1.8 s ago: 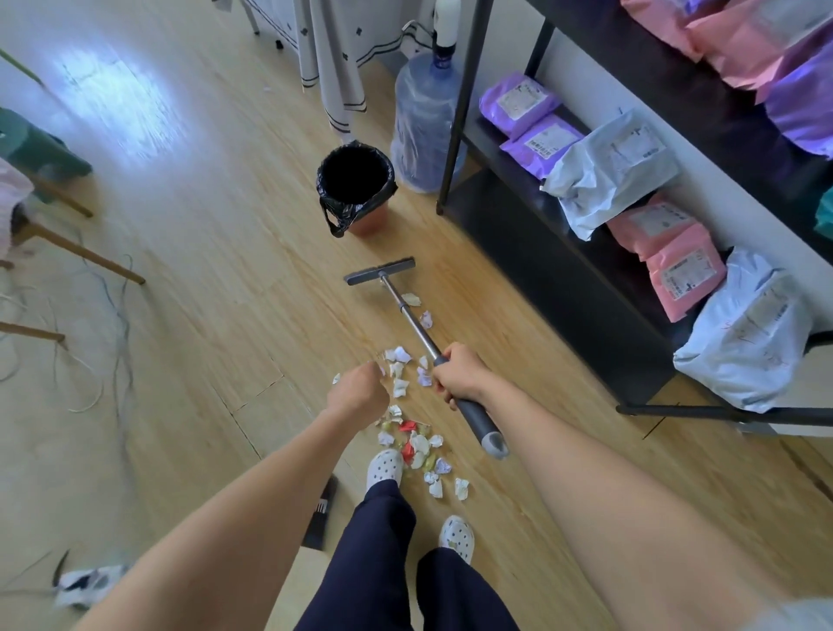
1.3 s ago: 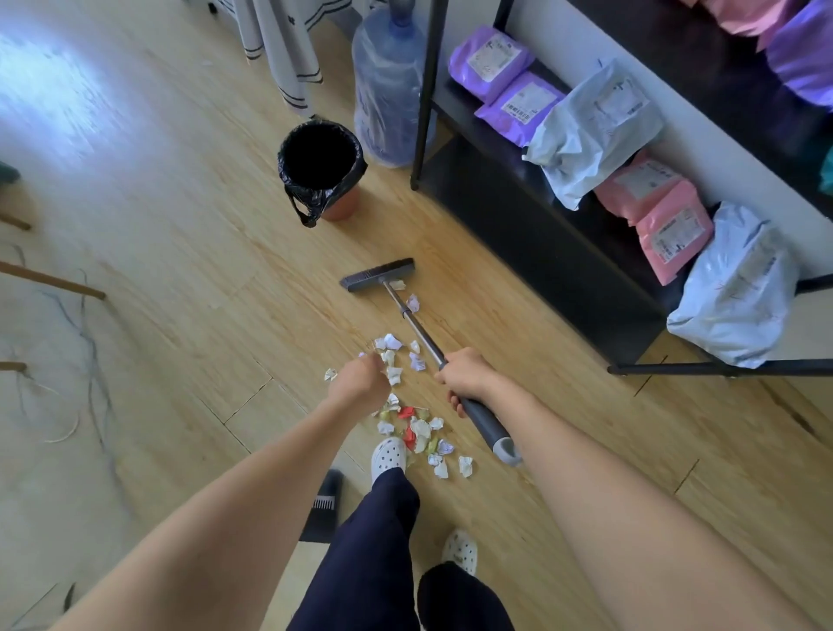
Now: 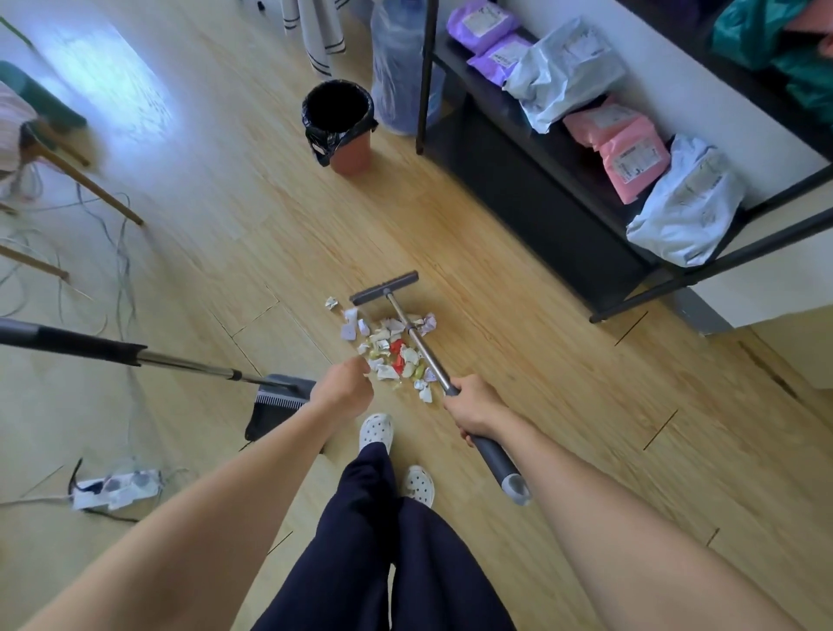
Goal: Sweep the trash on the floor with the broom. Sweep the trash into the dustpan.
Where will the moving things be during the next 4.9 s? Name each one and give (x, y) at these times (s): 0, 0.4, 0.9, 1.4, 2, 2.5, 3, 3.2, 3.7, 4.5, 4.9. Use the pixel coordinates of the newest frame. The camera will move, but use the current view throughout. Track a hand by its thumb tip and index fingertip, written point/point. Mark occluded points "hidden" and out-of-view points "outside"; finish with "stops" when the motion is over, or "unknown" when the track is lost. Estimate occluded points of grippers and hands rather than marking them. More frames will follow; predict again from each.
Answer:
grey broom with steel pole: (426, 351) (374, 337) (423, 398) (455, 448) (454, 433) (398, 504) (312, 550) (249, 604) (178, 560) (212, 517) (292, 506)
long-handled dark dustpan: (237, 375) (237, 375) (237, 375) (237, 375) (237, 375) (237, 375) (237, 375) (237, 375) (224, 381) (249, 372) (209, 377)
pile of crumpled paper scraps: (394, 350) (384, 344) (405, 359) (419, 380) (412, 380) (399, 397) (409, 382) stops
left hand: (353, 376)/(363, 364) (314, 376)/(322, 368) (343, 394)/(354, 380) (365, 433)/(376, 413) (334, 434)/(351, 417) (277, 461)/(302, 445) (201, 483)/(237, 464) (131, 499)/(175, 470) outside (63, 362)/(64, 341) (13, 322)/outside
right hand: (450, 398)/(442, 402) (395, 366)/(391, 369) (466, 448)/(454, 446) (492, 503)/(484, 503) (461, 470)/(454, 468) (400, 546)/(394, 556) (335, 546)/(327, 553) (279, 570)/(262, 594) (217, 533)/(198, 541) (230, 525)/(218, 527) (304, 521)/(294, 523)

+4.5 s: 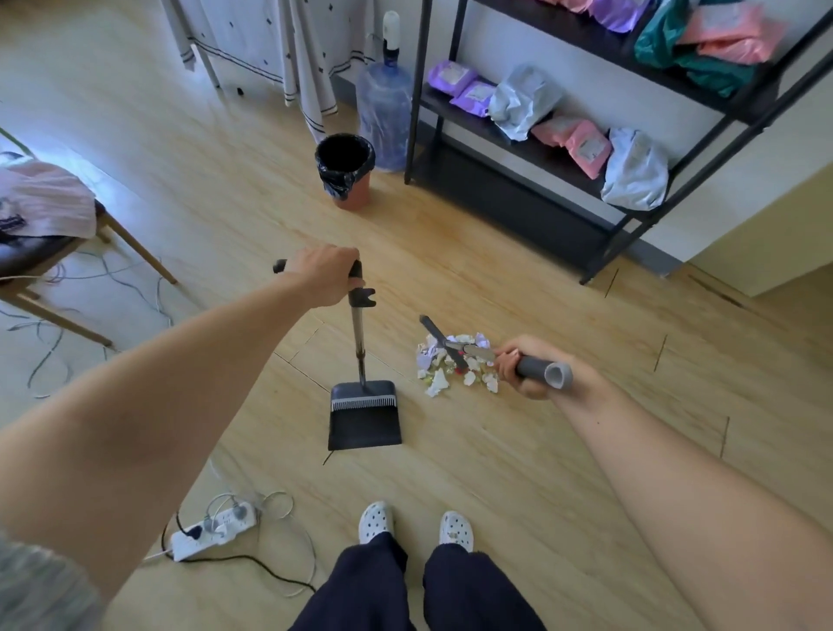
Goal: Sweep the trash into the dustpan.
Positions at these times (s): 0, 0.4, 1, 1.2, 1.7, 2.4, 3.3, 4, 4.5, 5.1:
grey broom with steel pole: (483, 353) (520, 344) (563, 331) (565, 329) (537, 329) (432, 349) (466, 365) (412, 389) (362, 371) (421, 357)
long-handled dark dustpan: (361, 353) (327, 365) (337, 339) (351, 325) (363, 319) (367, 317) (356, 320) (342, 319) (343, 320) (336, 315)
pile of crumpled paper scraps: (457, 363) (457, 363) (457, 363) (457, 363) (457, 363) (407, 365) (397, 365) (375, 364) (355, 355) (351, 323)
left hand: (361, 274)/(348, 267) (322, 255)/(308, 271) (343, 220)/(329, 228) (360, 209)/(348, 212) (368, 209)/(369, 217) (374, 213)/(364, 209) (346, 233)/(350, 228) (324, 231)/(325, 231) (327, 231)/(326, 232) (314, 228)/(313, 214)
right hand: (494, 357)/(497, 350) (528, 356)/(532, 347) (562, 354)/(563, 349) (566, 349)/(566, 342) (531, 346)/(533, 343) (436, 371)/(437, 363) (474, 385)/(476, 383) (404, 411)/(400, 408) (357, 391)/(360, 388) (419, 382)/(417, 377)

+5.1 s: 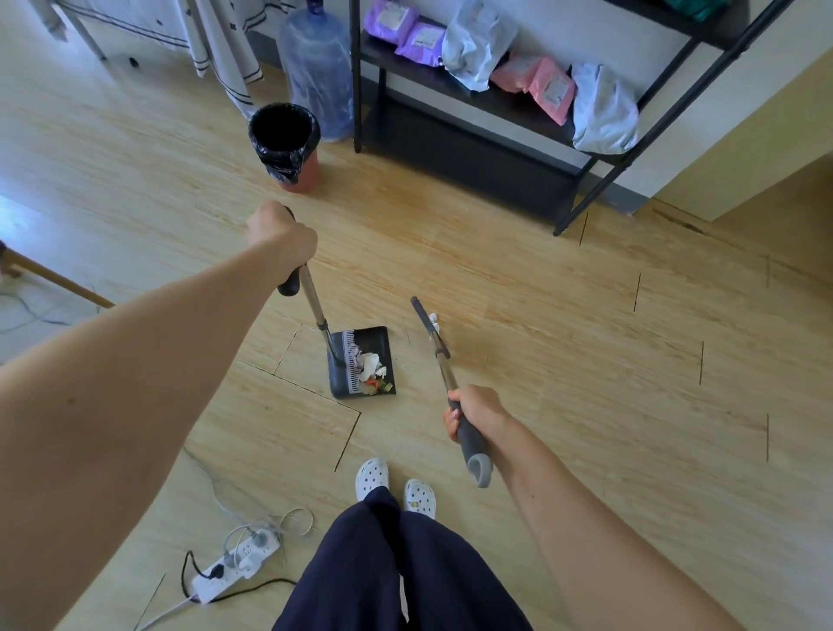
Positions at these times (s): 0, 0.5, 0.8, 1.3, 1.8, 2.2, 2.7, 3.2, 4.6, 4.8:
grey broom with steel pole: (448, 377) (456, 348) (427, 378) (448, 384) (481, 375) (490, 378) (481, 392) (424, 423) (398, 409) (409, 396)
long-handled dark dustpan: (321, 324) (330, 303) (331, 306) (328, 322) (310, 347) (315, 339) (308, 336) (305, 336) (287, 350) (282, 333)
pile of crumpled paper scraps: (371, 370) (371, 370) (371, 370) (371, 370) (371, 370) (371, 370) (371, 370) (358, 377) (341, 385) (342, 370)
left hand: (296, 252)/(293, 238) (307, 231)/(304, 220) (309, 225)/(308, 223) (302, 236)/(301, 242) (286, 262)/(289, 260) (290, 258)/(291, 258) (276, 258)/(273, 263) (276, 262)/(278, 261) (260, 270)/(259, 286) (244, 233)/(240, 251)
right hand: (450, 405)/(450, 403) (464, 373)/(460, 371) (439, 407)/(440, 407) (463, 404)/(470, 414) (504, 387)/(505, 392) (502, 401)/(503, 412) (492, 419)/(486, 418) (438, 450)/(439, 455) (414, 434)/(415, 439) (425, 415)/(428, 419)

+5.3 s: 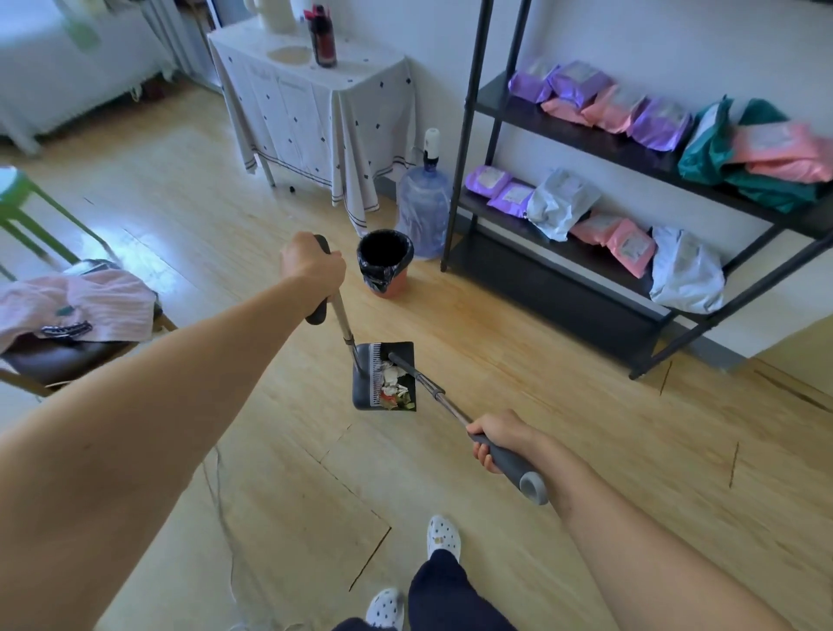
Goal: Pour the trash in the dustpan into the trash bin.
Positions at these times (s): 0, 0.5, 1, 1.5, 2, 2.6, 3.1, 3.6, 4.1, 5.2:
grey broom with steel pole: (457, 414) (479, 293) (437, 211) (416, 179) (425, 175) (431, 180) (436, 182) (437, 187) (436, 184) (427, 178)
long-handled dark dustpan: (349, 340) (374, 226) (344, 137) (337, 98) (353, 102) (362, 109) (365, 116) (359, 120) (352, 120) (367, 127)
pile of crumpled paper scraps: (393, 385) (420, 269) (383, 181) (363, 134) (373, 125) (383, 133) (386, 134) (384, 140) (375, 147) (373, 148)
left hand: (333, 253)/(327, 264) (344, 138)/(347, 153) (322, 59)/(320, 76) (326, 52)/(319, 62) (344, 80)/(338, 79) (355, 93)/(349, 92) (357, 98)/(351, 98) (350, 98)/(345, 97) (345, 95)/(337, 94) (361, 119)/(354, 118)
right hand: (471, 436)/(474, 442) (495, 313)/(496, 313) (453, 229)/(453, 232) (428, 198)/(429, 197) (434, 191)/(434, 191) (441, 196)/(440, 198) (449, 198)/(447, 201) (453, 204)/(453, 206) (454, 204)/(455, 199) (437, 198)/(436, 197)

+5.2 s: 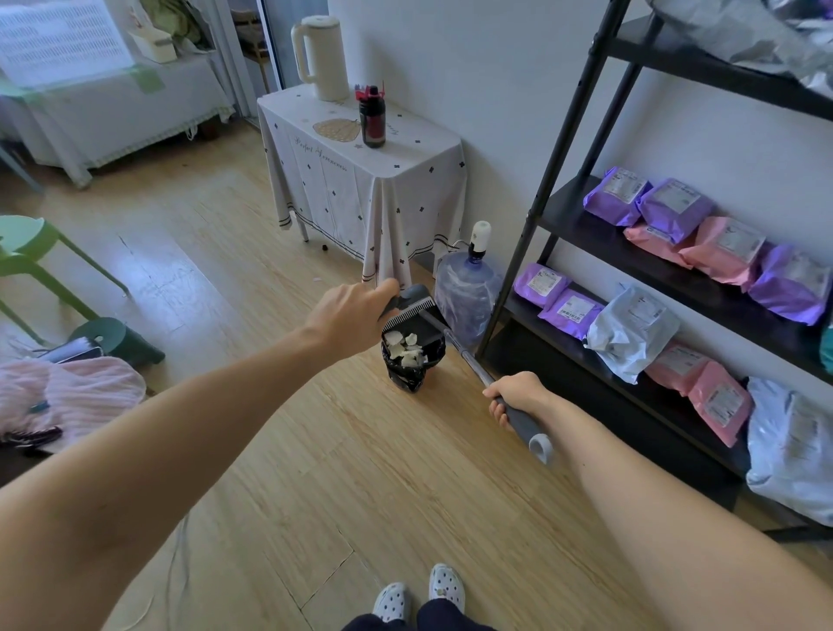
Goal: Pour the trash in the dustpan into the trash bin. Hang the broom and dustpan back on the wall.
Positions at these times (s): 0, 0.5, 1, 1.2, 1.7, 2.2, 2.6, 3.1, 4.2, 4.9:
grey broom with steel pole: (476, 368) (479, 362) (499, 351) (509, 346) (573, 395) (794, 583) outside outside outside outside
long-handled dark dustpan: (402, 307) (404, 300) (394, 286) (394, 276) (468, 305) (684, 465) outside outside outside outside
left hand: (395, 300)/(386, 291) (396, 292)/(389, 282) (386, 230)/(374, 220) (388, 192)/(373, 184) (479, 196)/(462, 193) (747, 357)/(724, 348) outside outside outside outside
right hand: (487, 399)/(486, 399) (494, 397)/(494, 397) (514, 361)/(520, 364) (533, 351)/(534, 358) (606, 377)/(587, 381) outside outside outside outside outside

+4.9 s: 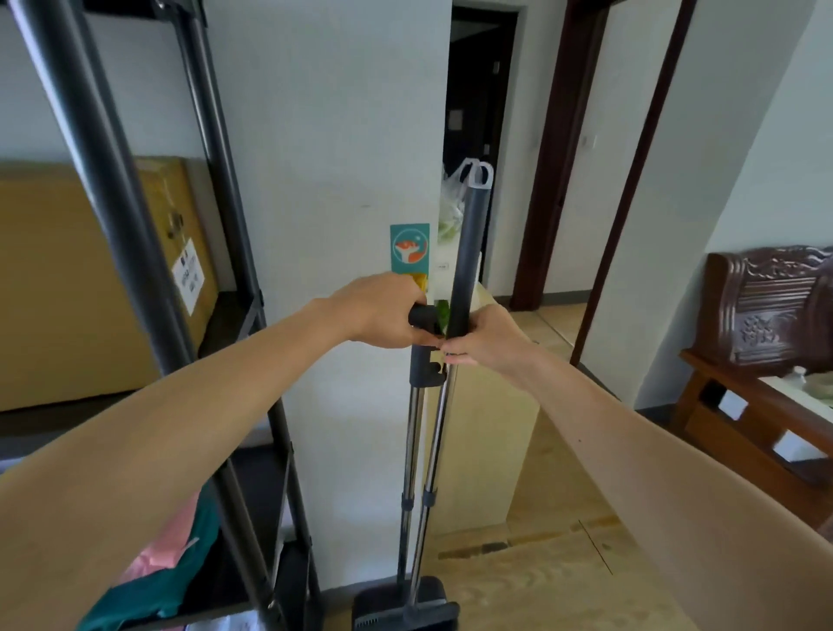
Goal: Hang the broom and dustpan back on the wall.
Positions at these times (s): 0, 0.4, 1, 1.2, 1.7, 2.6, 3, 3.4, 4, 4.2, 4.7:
grey broom with steel pole: (440, 423) (464, 357) (463, 317) (457, 308) (443, 311) (439, 319) (439, 312) (440, 309) (436, 308) (433, 306) (435, 301)
long-handled dark dustpan: (407, 500) (449, 412) (456, 360) (449, 355) (431, 354) (425, 369) (420, 369) (421, 368) (420, 363) stops
left hand: (441, 337)/(422, 324) (450, 266)/(416, 260) (451, 210)/(418, 204) (441, 201)/(408, 191) (434, 212)/(409, 184) (420, 251)/(400, 245) (427, 309)/(403, 306) (423, 308)/(416, 321) (418, 300)/(413, 313) (420, 300)/(413, 314) (412, 302)/(404, 308)
right hand: (437, 347)/(444, 338) (455, 257)/(453, 262) (424, 257)/(443, 222) (415, 243)/(439, 214) (408, 239)/(428, 221) (401, 247)/(425, 227) (403, 237)/(428, 216) (404, 235)/(428, 214) (400, 225)/(424, 207) (402, 224)/(425, 208) (407, 197)/(422, 198)

